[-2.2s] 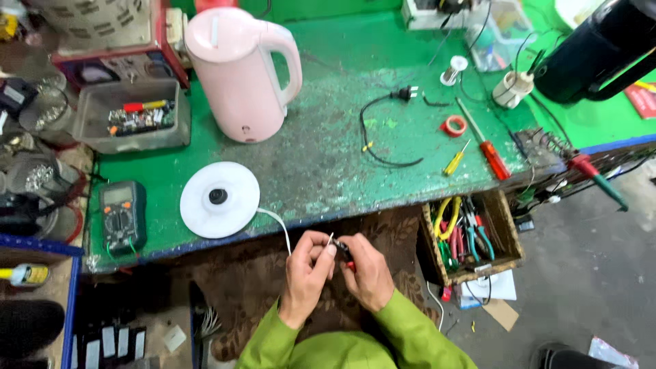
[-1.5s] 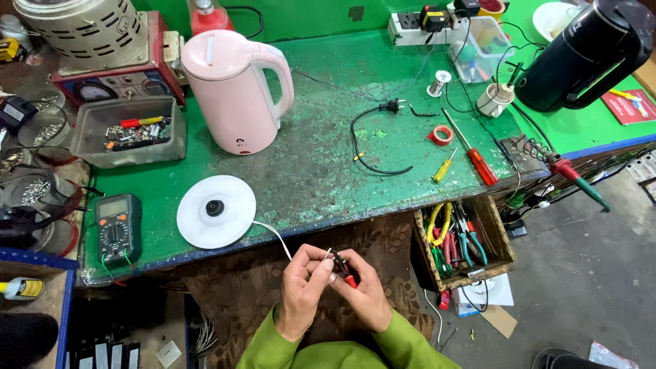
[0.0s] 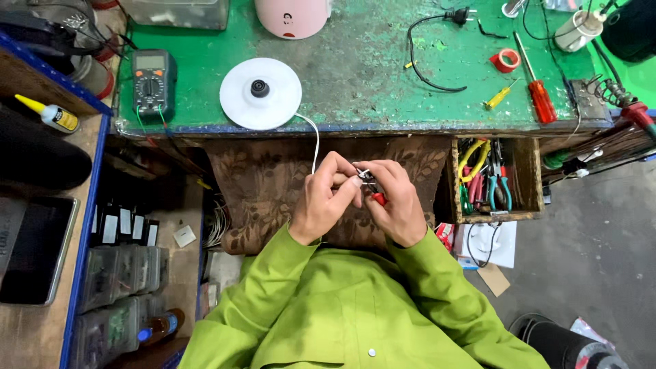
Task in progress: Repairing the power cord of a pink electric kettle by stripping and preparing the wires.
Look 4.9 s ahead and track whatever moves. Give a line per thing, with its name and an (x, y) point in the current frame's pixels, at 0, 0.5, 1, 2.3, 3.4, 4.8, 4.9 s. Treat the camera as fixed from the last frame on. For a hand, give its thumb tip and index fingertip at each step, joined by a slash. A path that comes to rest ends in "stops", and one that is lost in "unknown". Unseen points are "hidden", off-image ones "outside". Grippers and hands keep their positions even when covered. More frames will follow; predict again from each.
red-handled wire cutters: (373, 190) (373, 194) (375, 190) (448, 79) (450, 202) (438, 205) (433, 209)
black power cord with plug: (411, 49) (411, 49) (411, 49) (411, 49) (349, 237) (323, 231) (324, 244)
left hand: (357, 178)/(358, 175) (359, 182)/(360, 180) (359, 179)/(361, 177) (380, 164)/(379, 158) (391, 210)/(410, 209) (351, 184)/(368, 166) (358, 195)/(376, 179)
right hand: (371, 193)/(356, 165) (373, 202)/(362, 177) (372, 201)/(362, 177) (449, 90)/(454, 82) (424, 194)/(418, 181) (419, 192)/(416, 161) (412, 196)/(412, 168)

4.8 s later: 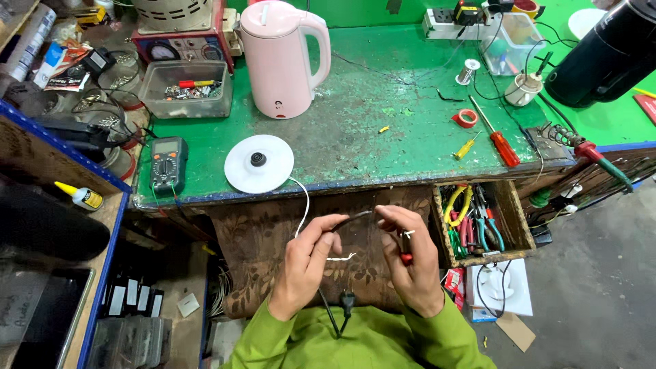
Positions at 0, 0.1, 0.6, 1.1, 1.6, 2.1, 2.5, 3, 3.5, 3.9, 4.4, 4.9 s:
red-handled wire cutters: (406, 247) (403, 251) (402, 259) (398, 241) (361, 242) (356, 242) stops
black power cord with plug: (317, 284) (318, 297) (317, 313) (313, 313) (305, 303) (308, 309) (308, 308) (307, 307) (308, 304) (310, 302) (311, 307) (309, 309)
left hand: (330, 235)/(345, 218) (338, 244)/(353, 229) (363, 252)/(358, 250) (364, 252)/(364, 243) (333, 228)/(342, 224) (342, 235)/(345, 229) (343, 236)/(345, 231) (342, 237)/(343, 233) (337, 231)/(343, 228) (335, 231)/(342, 226) (343, 239)/(346, 230) (342, 240)/(346, 234)
right hand: (389, 237)/(382, 211) (384, 241)/(381, 217) (374, 249)/(376, 239) (374, 239)/(370, 225) (353, 245)/(346, 214) (351, 247)/(343, 211) (351, 251)/(345, 217) (346, 246)/(349, 241) (346, 242)/(343, 210) (358, 251)/(345, 218) (356, 256)/(351, 209) (356, 258)/(350, 210)

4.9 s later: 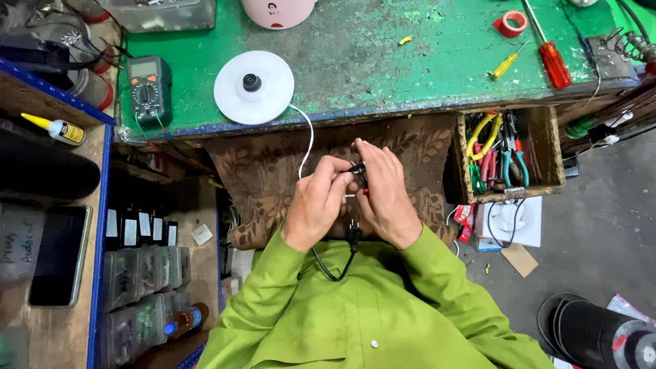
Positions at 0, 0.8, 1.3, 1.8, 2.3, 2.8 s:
red-handled wire cutters: (362, 178) (361, 177) (360, 175) (361, 177) (363, 182) (369, 191)
left hand: (347, 177)/(351, 170) (352, 175)/(350, 166) (349, 170)/(353, 169) (352, 173)/(351, 173) (360, 183)/(349, 175) (364, 188)/(355, 185)
right hand: (363, 195)/(357, 142) (362, 187)/(358, 179) (363, 188)/(348, 164) (364, 185)/(360, 181) (363, 191)/(348, 173) (363, 196)/(348, 182)

